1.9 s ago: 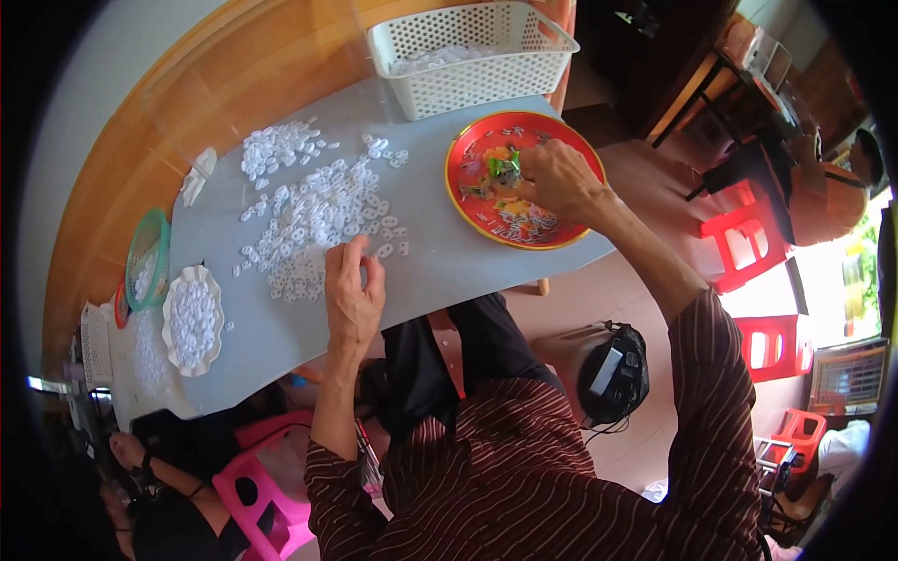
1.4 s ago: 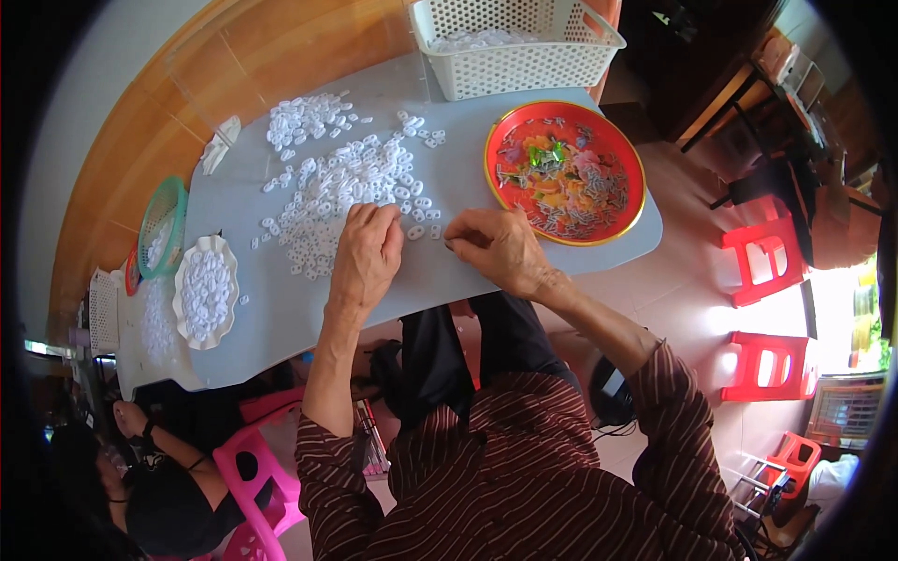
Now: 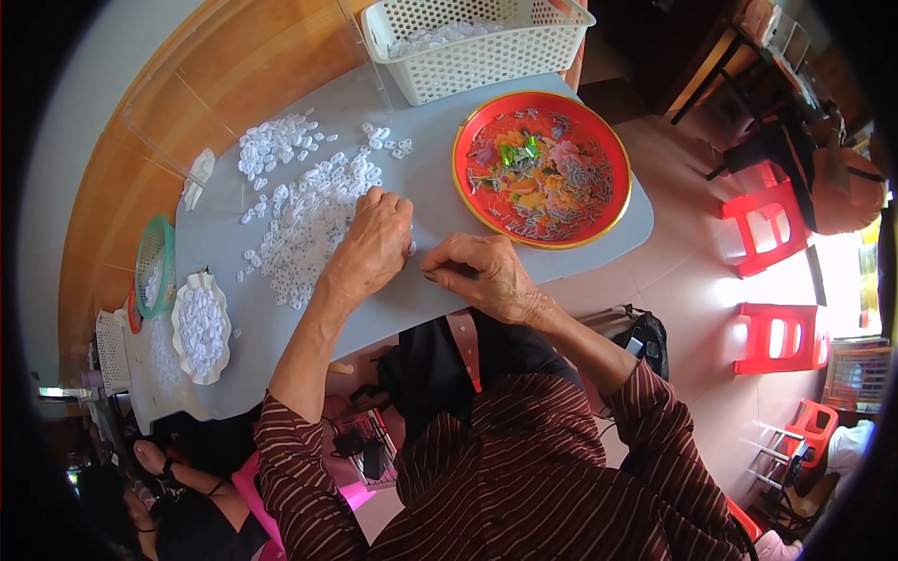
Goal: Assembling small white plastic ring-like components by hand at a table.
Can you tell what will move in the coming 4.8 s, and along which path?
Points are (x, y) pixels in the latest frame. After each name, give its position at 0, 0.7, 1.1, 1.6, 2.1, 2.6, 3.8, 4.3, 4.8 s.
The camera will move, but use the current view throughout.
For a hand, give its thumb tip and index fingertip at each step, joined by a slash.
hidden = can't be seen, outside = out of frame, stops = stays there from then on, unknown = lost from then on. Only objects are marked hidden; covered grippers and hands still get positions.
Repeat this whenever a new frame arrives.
white plastic ring piece: (408, 241) (412, 255) (420, 261) (419, 260) (422, 258) (421, 262) (422, 261) (419, 261) (427, 250)
left hand: (398, 236)/(401, 227) (405, 256)/(416, 259) (415, 258)/(419, 261) (414, 257)/(420, 259) (417, 257)/(418, 257) (418, 262)/(421, 266) (424, 265)/(428, 264) (418, 266)/(426, 263) (362, 239)/(360, 225)
right hand: (438, 278)/(432, 267) (430, 254)/(427, 235) (435, 253)/(431, 234) (436, 252)/(433, 233) (437, 251)/(434, 233) (435, 256)/(434, 249) (427, 254)/(439, 257) (430, 257)/(433, 256) (434, 247)/(436, 246)

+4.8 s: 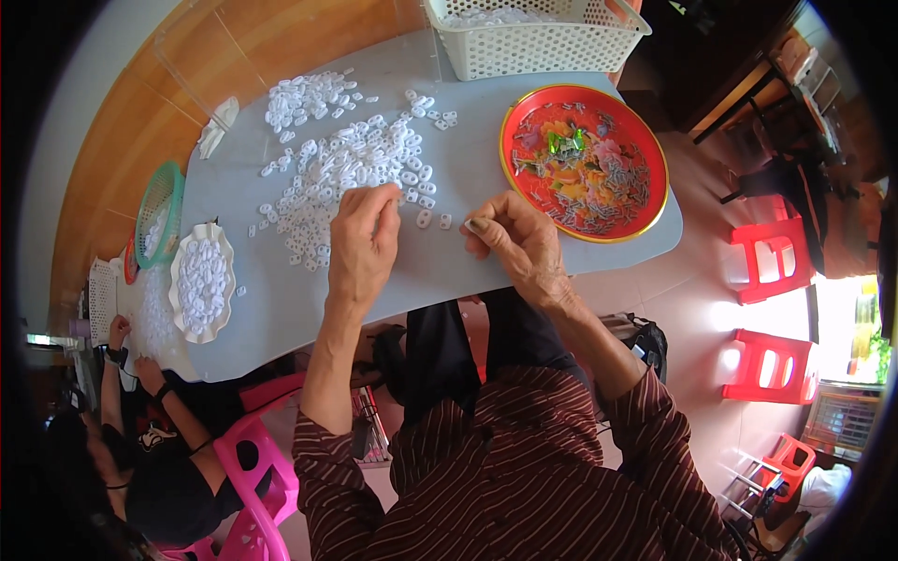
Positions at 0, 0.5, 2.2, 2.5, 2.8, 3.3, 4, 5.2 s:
white plastic ring piece: (467, 224) (461, 231) (469, 216) (458, 223) (459, 226) (460, 235) (463, 245) hidden
white oval plastic cap: hidden hidden (470, 208) (459, 215) (460, 220) (460, 230) (463, 242) hidden
left hand: (394, 205)/(395, 190) (423, 191)/(425, 176) (457, 204)/(459, 212) (448, 208)/(448, 224) (448, 212)/(443, 227) (447, 220)/(442, 234) (447, 230)/(446, 242) (411, 231)/(409, 217)
right hand: (474, 223)/(475, 223) (461, 237)/(464, 234) (475, 224)/(475, 200) (469, 231)/(469, 204) (466, 237)/(464, 207) (457, 250)/(460, 218) (461, 256)/(466, 237) (508, 34)/(508, 30)

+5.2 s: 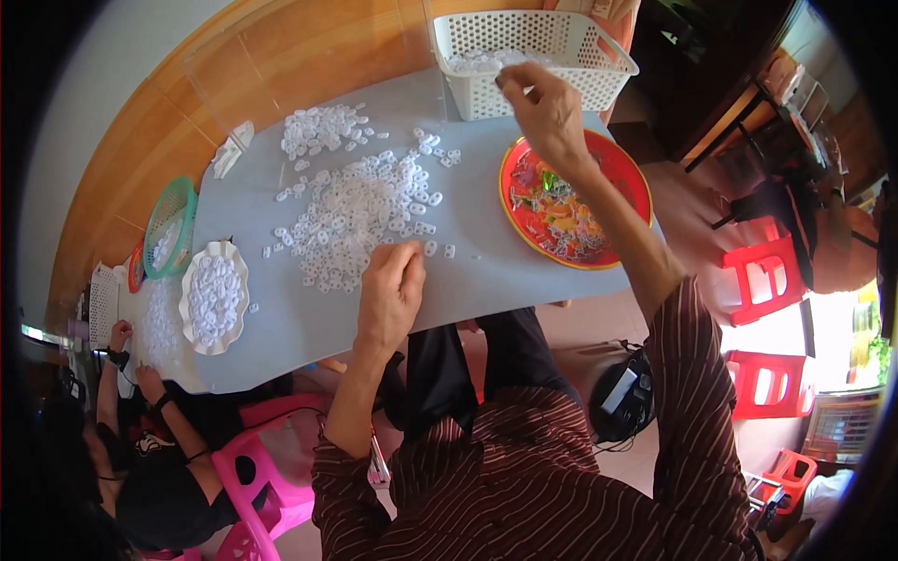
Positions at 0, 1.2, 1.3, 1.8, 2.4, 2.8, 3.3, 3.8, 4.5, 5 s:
white plastic ring piece: hidden hidden hidden hidden hidden (454, 260) (465, 274) stops
left hand: (418, 261)/(416, 248) (440, 254)/(448, 242) (440, 254)/(447, 244) (445, 255)/(450, 248) (443, 256)/(448, 238) (448, 256)/(450, 254) (458, 270)/(459, 272) stops
right hand: (507, 82)/(507, 77) (475, 285)/(473, 273) (476, 282)/(473, 270) (475, 248)/(469, 237) (467, 247)/(464, 238) (471, 257)/(469, 250) (538, 191)/(539, 189) (532, 184)/(538, 184) (545, 198)/(540, 197) (539, 197)/(544, 198)

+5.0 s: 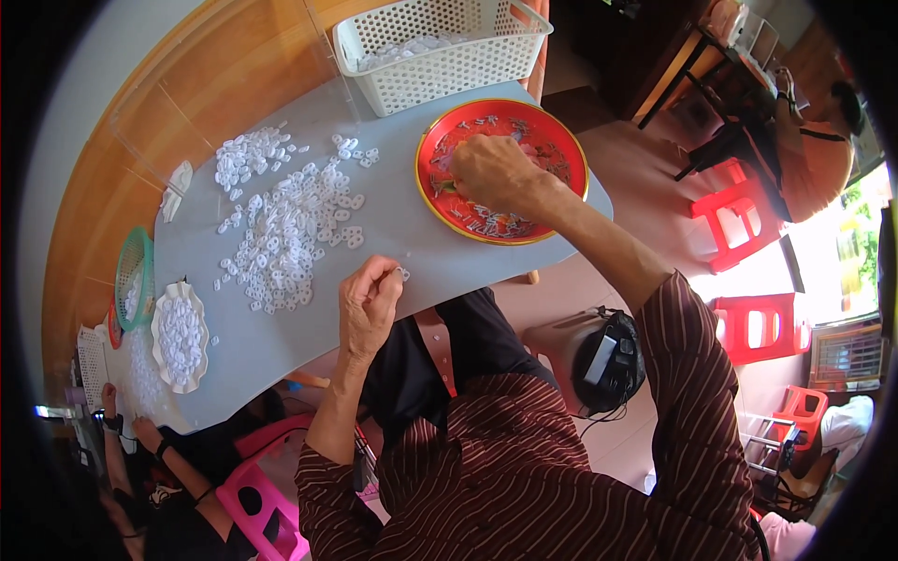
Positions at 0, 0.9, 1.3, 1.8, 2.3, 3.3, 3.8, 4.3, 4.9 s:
white plastic ring piece: (404, 273) (404, 274) (404, 275) (402, 268) (402, 270) (390, 266) stops
left hand: (394, 273)/(393, 275) (394, 274)/(395, 276) (394, 274)/(394, 276) (392, 267)/(393, 270) (392, 269)/(394, 272) (386, 266)/(387, 268) (372, 267)/(375, 267) stops
right hand: (465, 177)/(471, 177) (453, 182)/(457, 180) (454, 181)/(459, 176) (463, 178)/(467, 174) (474, 167)/(471, 164) (441, 191)/(438, 184) (391, 249)/(380, 240) (391, 252)/(381, 239) (391, 258)/(384, 251)

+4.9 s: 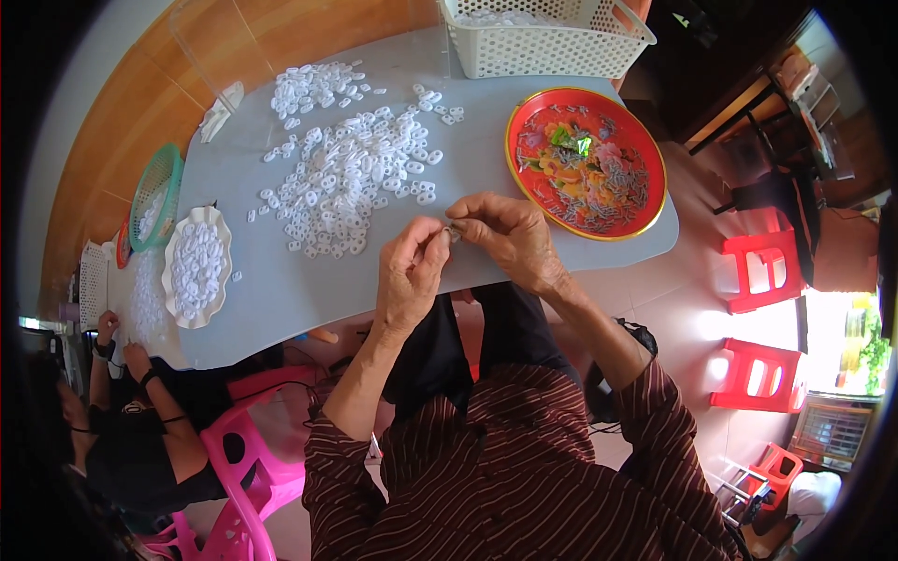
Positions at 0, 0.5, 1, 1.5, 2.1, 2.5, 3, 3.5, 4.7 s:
white oval plastic cap: hidden hidden hidden hidden hidden (432, 204) (446, 226) (447, 205) (458, 205)
left hand: (446, 233)/(445, 236) (450, 239)/(447, 240) (452, 243)/(448, 245) (438, 240)/(439, 235) (423, 214)/(422, 205) (435, 215)/(433, 202) (445, 230)/(450, 219) (436, 203)/(441, 193) (442, 201)/(445, 198)
right hand: (461, 224)/(455, 215) (457, 229)/(465, 226) (458, 224)/(465, 228) (454, 238)/(462, 230) (455, 239)/(453, 228) (460, 230)/(454, 218) (463, 222)/(455, 215) (463, 220)/(458, 210) (462, 227)/(472, 201)

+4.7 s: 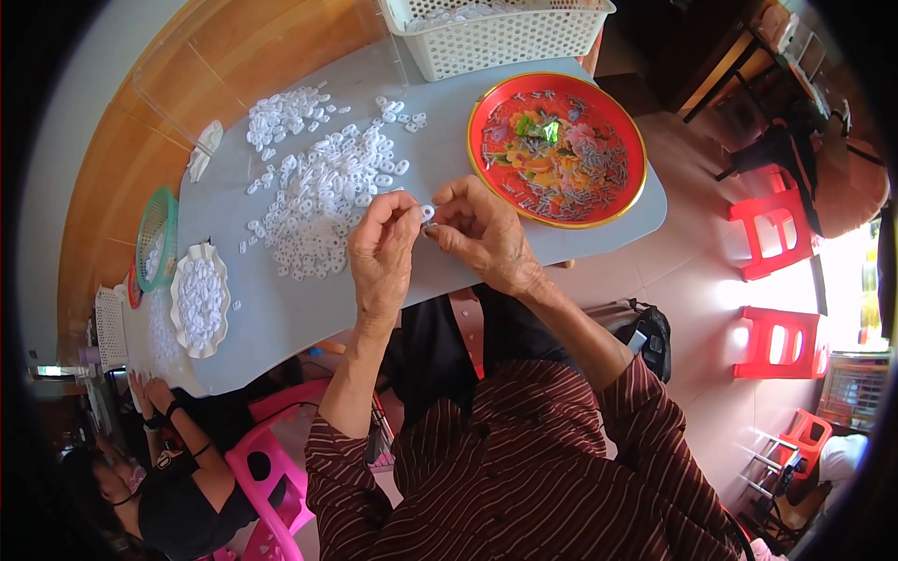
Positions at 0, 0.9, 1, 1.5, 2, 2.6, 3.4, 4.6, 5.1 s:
white oval plastic cap: (427, 212) (426, 217) (423, 217) (428, 216) (429, 222) (431, 230) (436, 231) hidden hidden
left hand: (410, 210)/(414, 207) (415, 216)/(413, 228) (411, 215)/(412, 229) (417, 215)/(415, 226) (414, 220)/(412, 231) (413, 222)/(409, 234) (422, 223)/(421, 233) (384, 221)/(407, 254) (408, 222)/(424, 234)
right hand: (436, 233)/(442, 205) (437, 227)/(440, 207) (436, 229)/(436, 208) (439, 229)/(437, 203) (433, 235)/(426, 213) (426, 251)/(432, 222) (431, 244)/(440, 231) (422, 154)/(421, 152) (414, 184)/(413, 181)

